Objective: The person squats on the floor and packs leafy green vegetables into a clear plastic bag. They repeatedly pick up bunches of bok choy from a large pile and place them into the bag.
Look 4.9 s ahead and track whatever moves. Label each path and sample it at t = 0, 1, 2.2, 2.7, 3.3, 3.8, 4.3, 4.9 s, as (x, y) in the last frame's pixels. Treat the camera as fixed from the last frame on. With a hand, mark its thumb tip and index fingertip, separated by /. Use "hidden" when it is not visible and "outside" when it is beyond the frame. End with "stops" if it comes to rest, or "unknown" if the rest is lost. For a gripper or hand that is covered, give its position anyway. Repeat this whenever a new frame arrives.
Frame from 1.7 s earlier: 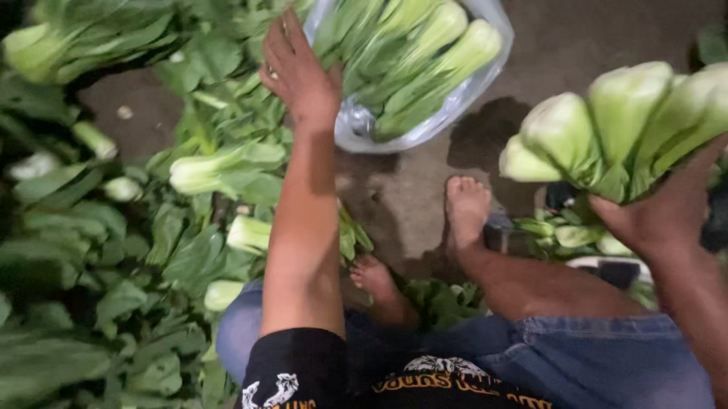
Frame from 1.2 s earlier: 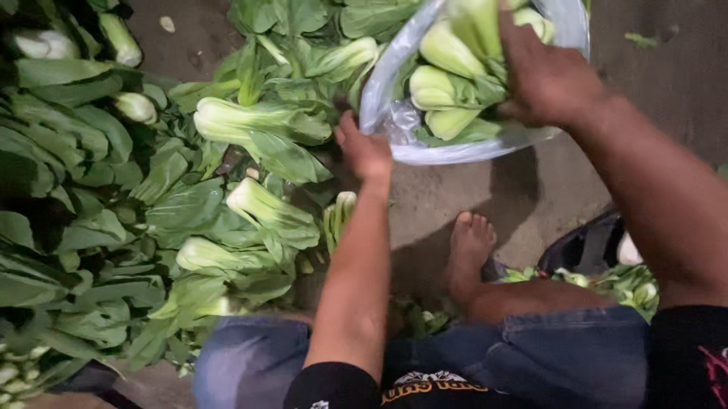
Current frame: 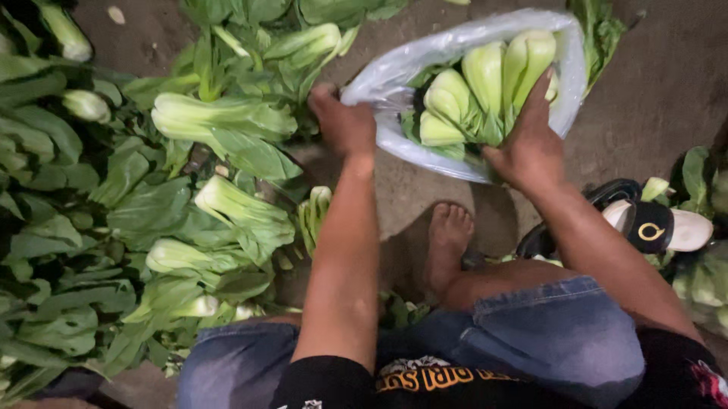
clear plastic bag: (466, 97) (472, 94) (475, 96) (476, 92) (473, 91) (480, 83) (472, 96) (474, 109)
bunch of bok choy: (487, 93) (440, 95) (451, 101) (457, 95) (462, 94) (462, 93) (462, 94) (466, 110)
left hand: (355, 98)/(330, 80) (373, 147)/(337, 111) (382, 75)/(373, 63) (382, 38)/(379, 22) (392, 42)/(385, 25) (394, 15)/outside (381, 119)/(373, 110) (383, 146)/(368, 127)
right hand: (485, 153)/(555, 73) (450, 138)/(489, 38) (402, 96)/(419, 41) (417, 31)/(435, 15) (398, 62)/(422, 11) (399, 55)/(418, 17) (410, 77)/(417, 46) (424, 161)/(412, 145)

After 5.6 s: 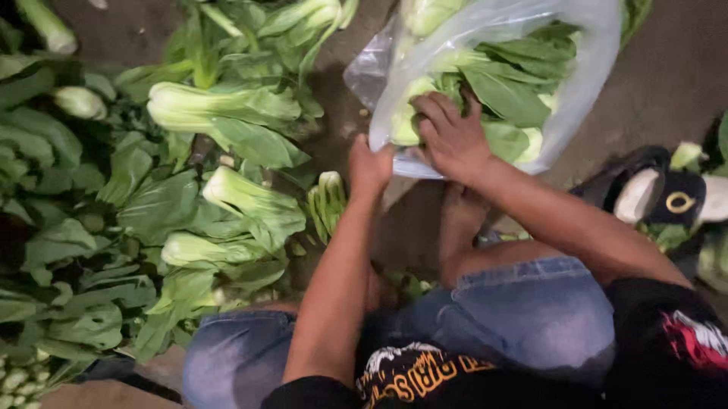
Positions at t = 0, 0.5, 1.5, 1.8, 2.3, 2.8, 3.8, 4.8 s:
clear plastic bag: (491, 85) (498, 69) (490, 75) (451, 86) stops
bunch of bok choy: (478, 97) (497, 76) (475, 95) (465, 89) (453, 109) stops
large bok choy head: (218, 116) (218, 116) (218, 116) (218, 116) (178, 181) (239, 273) (275, 332) (245, 244)
pale-stemmed bok choy head: (251, 204) (251, 204) (251, 204) (251, 204) (241, 192) (232, 179) (265, 299) (244, 229)
small bok choy head: (207, 250) (207, 250) (207, 250) (207, 250) (207, 250) (207, 250) (195, 240) (237, 202)
left hand: (394, 142)/(380, 137) (414, 47)/outside (397, 107)/(370, 82) (230, 93)/(210, 113) (196, 184)/(124, 139) (237, 278)/(197, 241) (221, 351)/(215, 326) (220, 242)/(217, 212)
right hand: (414, 150)/(420, 121) (431, 85)/(425, 55) (405, 55)/(435, 56) (417, 62)/(437, 25) (315, 182)/(323, 138) (238, 199)/(226, 143) (188, 241)/(188, 205) (256, 222)/(223, 145)

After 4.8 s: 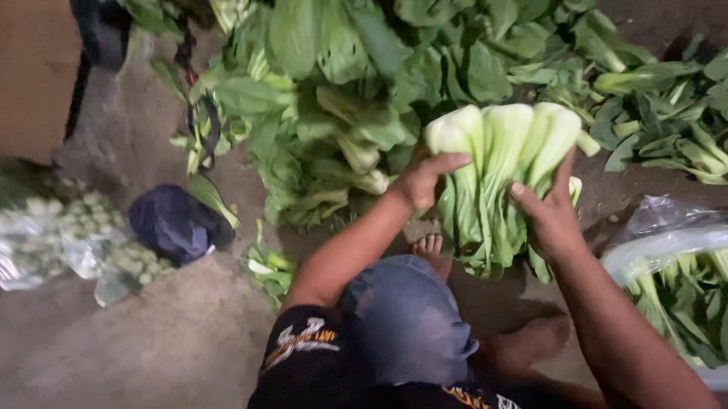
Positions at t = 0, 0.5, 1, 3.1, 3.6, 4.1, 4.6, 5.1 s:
clear plastic bag: (673, 284) (673, 284) (695, 303) outside outside outside outside (683, 308)
large bok choy head: (461, 182) (568, 131) outside (621, 312) (716, 341) stops
pale-stemmed bok choy head: (503, 182) (620, 137) outside hidden hidden hidden hidden hidden
small bok choy head: (544, 170) (667, 136) outside hidden hidden hidden hidden hidden
white-based bok choy head: hidden hidden (364, 187) (364, 187) (364, 187) (358, 220) outside outside
left hand: (463, 160)/(479, 144) (608, 127)/(605, 88) (668, 276)/(682, 220) (535, 202)/(529, 197) (347, 167)/(354, 157) (348, 209)/(355, 176) outside (694, 219)/(700, 209)
right hand: (510, 189)/(569, 136) (561, 183)/(687, 142) outside (657, 270)/(724, 261) (600, 252)/(630, 221) (608, 288)/(619, 259) outside (721, 296)/outside

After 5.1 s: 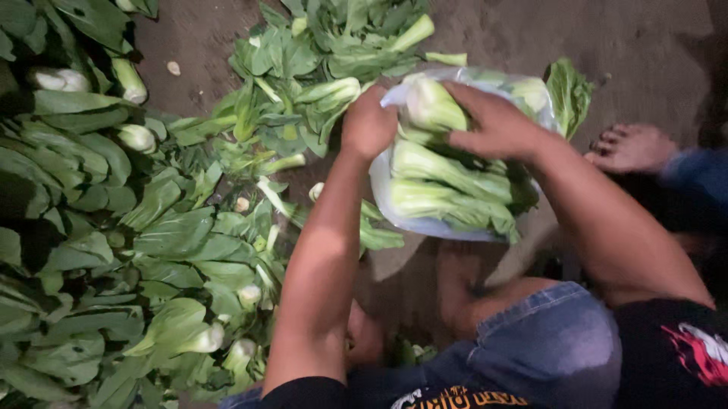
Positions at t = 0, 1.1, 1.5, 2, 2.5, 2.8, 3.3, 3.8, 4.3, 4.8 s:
clear plastic bag: (461, 157) (471, 145) (466, 139) (471, 141) (472, 140) (475, 138) (462, 149) (475, 129) (443, 120) (254, 294)
white-based bok choy head: (441, 110) (441, 94) (439, 92) (445, 104) (453, 109) (452, 107) hidden hidden hidden hidden
left hand: (393, 104)/(392, 91) (400, 91)/(401, 80) (398, 94)/(402, 83) (400, 97)/(401, 91) (400, 100)/(401, 87) (412, 96)/(411, 78) (416, 215)/(402, 209) (452, 95)/(419, 86) (181, 217)/(164, 202) outside
right hand: (445, 143)/(434, 82) (433, 106)/(442, 70) (433, 107)/(431, 79) (411, 98)/(429, 87) (407, 106)/(423, 95) (405, 100)/(417, 82) (451, 78)/(475, 70) (524, 135)/(537, 132) (513, 104)/(525, 89) outside

